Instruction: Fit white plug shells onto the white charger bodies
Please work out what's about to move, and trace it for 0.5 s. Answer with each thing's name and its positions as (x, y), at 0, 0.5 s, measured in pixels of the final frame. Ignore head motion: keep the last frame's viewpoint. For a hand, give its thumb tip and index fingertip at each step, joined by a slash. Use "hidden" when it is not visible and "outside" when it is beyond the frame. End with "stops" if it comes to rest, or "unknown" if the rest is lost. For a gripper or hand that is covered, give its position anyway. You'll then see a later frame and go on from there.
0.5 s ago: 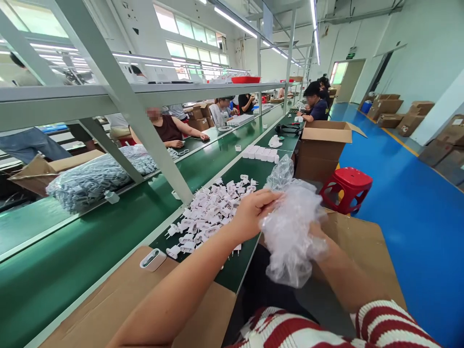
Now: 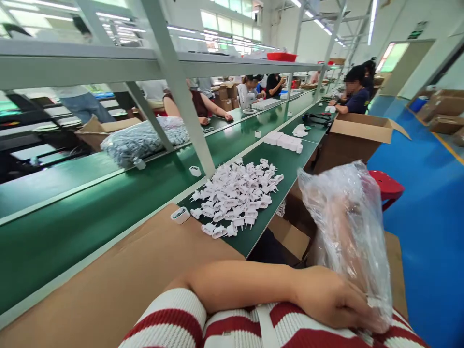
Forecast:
clear plastic bag: (347, 237) (313, 273)
left hand: (362, 322)/(375, 330) (276, 249)/(287, 246)

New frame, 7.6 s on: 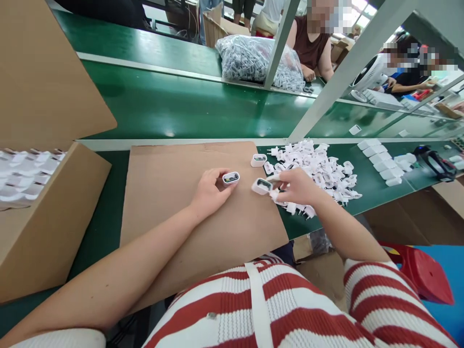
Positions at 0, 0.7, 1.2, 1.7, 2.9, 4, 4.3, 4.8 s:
white charger body: (231, 179) (216, 183) (188, 185) (154, 185) (152, 186) (164, 116) (145, 119) (145, 119)
white charger body: (262, 187) (245, 186) (245, 186) (245, 186) (245, 186) (245, 186) (245, 186) (241, 186)
white two-pin plug shell: hidden (268, 163) (144, 175) (125, 181) (138, 181) (158, 109) (139, 111) (139, 111)
white two-pin plug shell: hidden hidden hidden hidden hidden (274, 190) (266, 174) (259, 176)
left hand: (235, 184)/(233, 175) (230, 188)/(227, 181) (224, 196)/(222, 184) (220, 193)/(220, 187) (220, 192)/(220, 189) (177, 121)/(151, 107) (248, 199)/(247, 169) (248, 198)/(246, 169)
right hand: (280, 197)/(273, 191) (276, 166)/(270, 161) (233, 183)/(230, 174) (227, 185)/(214, 183) (230, 186)/(217, 189) (281, 196)/(276, 189) (261, 184)/(263, 164) (258, 185)/(253, 167)

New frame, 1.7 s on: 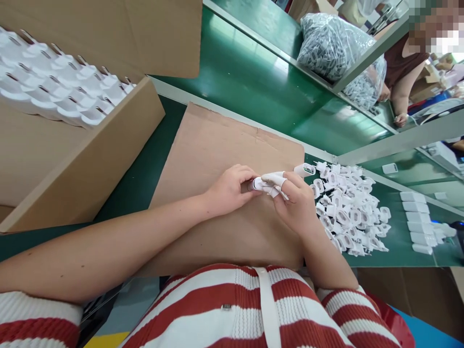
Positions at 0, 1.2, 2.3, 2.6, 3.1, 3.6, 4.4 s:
white charger body: (254, 184) (251, 182) (237, 83) (271, 92) (271, 92) (271, 92) hidden
white two-pin plug shell: (265, 186) (259, 181) (236, 74) (280, 81) (280, 81) (280, 81) hidden
white two-pin plug shell: hidden hidden (307, 208) (319, 194) (312, 193) (299, 193) (287, 193)
left hand: (263, 192)/(263, 185) (263, 191)/(262, 186) (241, 92)/(222, 66) (285, 209)/(295, 177) (285, 207)/(294, 176) (291, 202)/(288, 194) (290, 200)/(282, 197)
right hand: (274, 187)/(263, 180) (275, 189)/(261, 187) (313, 217)/(310, 207) (310, 203)/(319, 181) (309, 203)/(308, 180) (300, 195)/(299, 185) (299, 199)/(292, 201)

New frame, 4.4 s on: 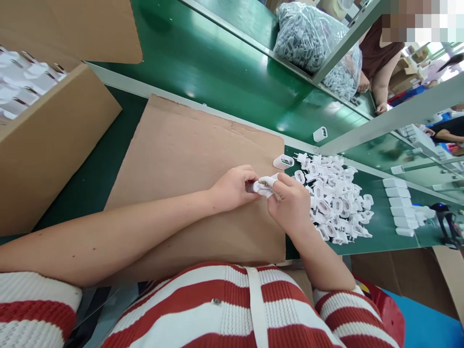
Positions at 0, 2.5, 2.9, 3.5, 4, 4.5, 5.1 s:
white charger body: (255, 187) hidden outside hidden hidden hidden hidden
white charger body: (320, 134) (274, 112) (258, 157) (253, 182) (250, 181) (242, 181) (238, 182)
white two-pin plug shell: hidden (324, 186) (354, 183) (300, 184) (266, 176) (235, 179) (226, 177)
left hand: (266, 194)/(259, 191) (280, 121)/(276, 108) (259, 164)/(257, 140) (255, 192)/(255, 179) (255, 190)/(255, 182) (252, 190)/(253, 184) (251, 189)/(251, 186)
right hand: (276, 192)/(269, 195) (300, 187)/(295, 173) (313, 176)/(310, 163) (271, 189)/(278, 172) (264, 186)/(262, 175) (256, 184)/(250, 175) (260, 185)/(249, 181)

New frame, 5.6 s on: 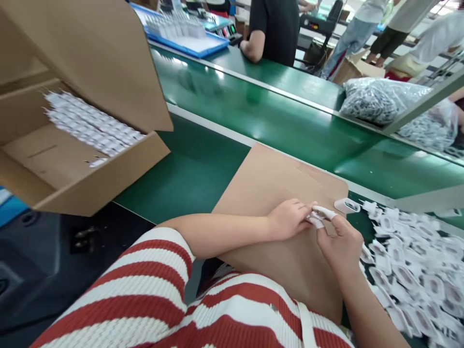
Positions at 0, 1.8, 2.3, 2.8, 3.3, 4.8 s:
white charger body: (347, 206) (359, 207) (339, 222) (330, 213) (327, 212) (334, 164)
white charger body: (308, 217) (128, 66) stops
white two-pin plug shell: (316, 219) (327, 138) stops
white two-pin plug shell: hidden outside (460, 243) (361, 207) (345, 204) (345, 162)
left hand: (316, 225)/(318, 207) (351, 218)/(351, 205) (332, 234)/(328, 219) (329, 228)/(325, 224) (328, 227)/(324, 225) (313, 169)/(311, 162)
right hand: (321, 221)/(321, 209) (377, 224)/(378, 216) (358, 224)/(367, 215) (335, 220)/(331, 210) (336, 221)/(330, 213) (361, 215)/(371, 199)

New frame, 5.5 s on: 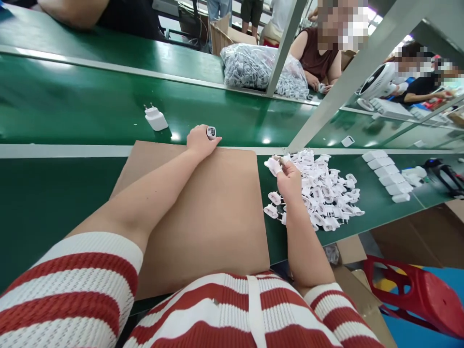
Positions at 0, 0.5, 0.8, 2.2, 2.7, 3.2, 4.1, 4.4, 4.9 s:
white charger body: (211, 132) (215, 151) (237, 196) (235, 201) (241, 197) (241, 192) (234, 206) (232, 204) (235, 211)
white two-pin plug shell: (273, 166) (262, 174) (250, 192) (220, 199) hidden hidden (237, 199) (236, 201) (233, 213)
left hand: (221, 138)/(210, 129) (218, 158)/(217, 144) (237, 206)/(238, 184) (224, 204)/(226, 203) (228, 220)/(228, 219) (231, 213)/(230, 205) (230, 209)/(234, 196) (229, 211)/(236, 196) (216, 205)/(231, 205)
right hand: (274, 166)/(270, 159) (263, 175)/(262, 167) (246, 188)/(248, 179) (233, 199)/(220, 197) unknown

